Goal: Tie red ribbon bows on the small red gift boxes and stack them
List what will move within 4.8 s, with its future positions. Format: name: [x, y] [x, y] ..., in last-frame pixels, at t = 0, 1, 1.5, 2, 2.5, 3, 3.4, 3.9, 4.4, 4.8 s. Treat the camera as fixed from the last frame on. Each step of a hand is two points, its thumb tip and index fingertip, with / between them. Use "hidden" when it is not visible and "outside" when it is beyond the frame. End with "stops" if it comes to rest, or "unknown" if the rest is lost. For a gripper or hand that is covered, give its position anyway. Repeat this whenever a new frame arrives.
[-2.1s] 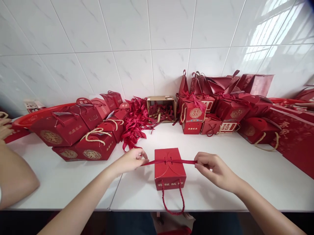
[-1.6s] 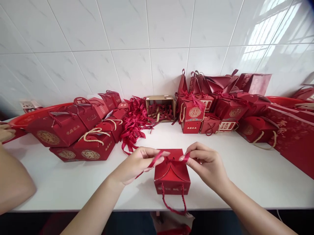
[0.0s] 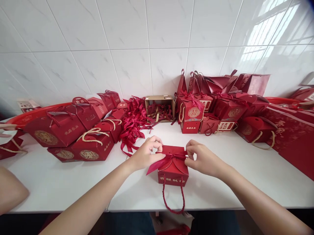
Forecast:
red gift box with red cord handles: [173, 167] [179, 173] [179, 179] [181, 179] [179, 179] [240, 105] [220, 89] [213, 109] stops
red satin ribbon: [171, 157] [176, 164] [178, 169] [181, 168] [182, 168] [255, 87] [224, 78] [214, 99] stops
red satin ribbon: [130, 151] [130, 151] [130, 151] [130, 151] [130, 151] [130, 151] [130, 151] [130, 151] [130, 151] [136, 151]
left hand: [164, 155]/[157, 157] [167, 161]/[156, 165] [157, 156]/[164, 154] [177, 168]/[180, 170] [176, 167]/[179, 169] [160, 158]/[160, 147] [161, 167]/[165, 154] [161, 168]/[165, 155] [158, 165]/[161, 157] [136, 159]/[137, 162]
right hand: [190, 159]/[195, 161] [202, 165]/[202, 169] [191, 158]/[198, 171] [191, 159]/[198, 168] [197, 195]/[188, 150] [237, 109]/[257, 97] [210, 94]/[230, 85] [214, 111]/[225, 102] [200, 129]/[204, 120] [179, 145]/[177, 143]

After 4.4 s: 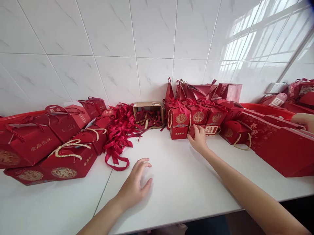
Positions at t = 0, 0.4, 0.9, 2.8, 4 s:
red gift box with gold cord handles: [73, 162] [73, 162] [73, 162] [105, 176] [151, 185]
red satin ribbon: [117, 163] [123, 164] [140, 172] [216, 177] [204, 193]
left hand: [148, 177]/[151, 168] [124, 173]/[125, 176] [149, 190]/[151, 190] [102, 190]/[103, 171] [147, 174]/[153, 169]
right hand: [189, 135]/[193, 126] [169, 153]/[167, 151] [151, 163]/[149, 174] [202, 146]/[202, 154] [180, 157]/[178, 159]

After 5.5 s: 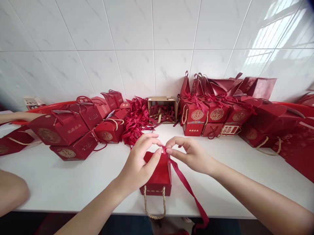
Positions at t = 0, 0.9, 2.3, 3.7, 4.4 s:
red gift box with gold cord handles: [157, 175] [162, 182] [175, 182] [176, 178] [176, 181]
red satin ribbon: [185, 183] [181, 180] [187, 170] [177, 169] [183, 165]
left hand: [159, 152]/[162, 147] [149, 157]/[148, 153] [155, 161]/[153, 168] [151, 165]/[148, 165] [149, 168]/[148, 158]
right hand: [167, 149]/[167, 153] [162, 159]/[165, 166] [184, 151]/[182, 151] [197, 177]/[200, 181] [206, 164]/[204, 166]

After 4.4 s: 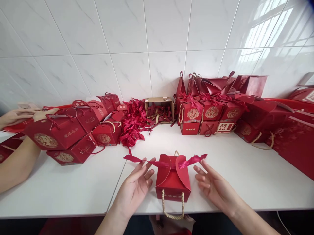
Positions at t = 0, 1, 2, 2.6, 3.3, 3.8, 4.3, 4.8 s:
red satin ribbon: [181, 164] [174, 165] [177, 164] [179, 121] [178, 132] [176, 168] stops
left hand: [147, 168]/[146, 159] [144, 115]/[147, 111] [159, 89]/[167, 90] [185, 117]/[156, 84] [170, 126]/[170, 107] [122, 169]/[126, 154] [164, 167]/[162, 159] [166, 168]/[160, 158]
right hand: [202, 162]/[201, 164] [209, 114]/[207, 115] [212, 90]/[208, 102] [185, 115]/[177, 118] [189, 135]/[176, 137] [234, 167]/[238, 174] [188, 176]/[181, 157] [183, 178]/[177, 160]

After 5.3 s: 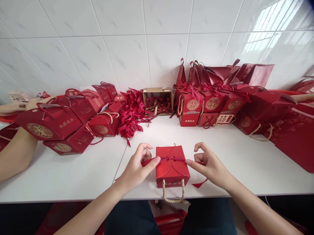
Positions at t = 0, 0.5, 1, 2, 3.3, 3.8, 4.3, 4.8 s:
red gift box with gold cord handles: [172, 166] [178, 172] [173, 168] [172, 169] [170, 160] [170, 162] [203, 73] [186, 80]
red satin ribbon: [170, 159] [176, 163] [176, 154] [174, 155] [169, 151] [171, 151] [213, 56] [192, 66]
left hand: [157, 156]/[152, 151] [155, 179]/[159, 185] [169, 154]/[179, 149] [171, 161]/[174, 160] [160, 143]/[154, 150] [158, 144]/[154, 150] [156, 145]/[153, 137] [156, 150]/[156, 141]
right hand: [187, 159]/[195, 155] [196, 153]/[201, 164] [175, 156]/[177, 163] [178, 161]/[182, 161] [189, 157]/[193, 159] [183, 180]/[173, 149] [199, 80]/[215, 60] [178, 81]/[192, 71]

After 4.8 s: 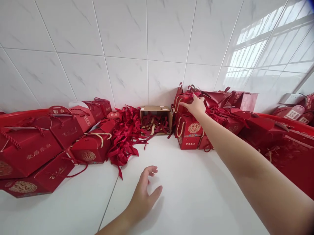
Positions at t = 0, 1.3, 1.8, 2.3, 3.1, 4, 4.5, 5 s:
red gift box with red cord handles: [25, 151] [25, 151] [95, 176] [162, 199] [170, 195] [173, 198] [173, 201] [167, 199]
red satin ribbon: hidden [154, 174] hidden hidden [244, 230] [219, 211] [202, 189] [195, 200]
left hand: [159, 186]/[157, 172] [85, 173]/[76, 165] unknown
right hand: [180, 103]/[193, 95] [171, 162]/[169, 169] unknown

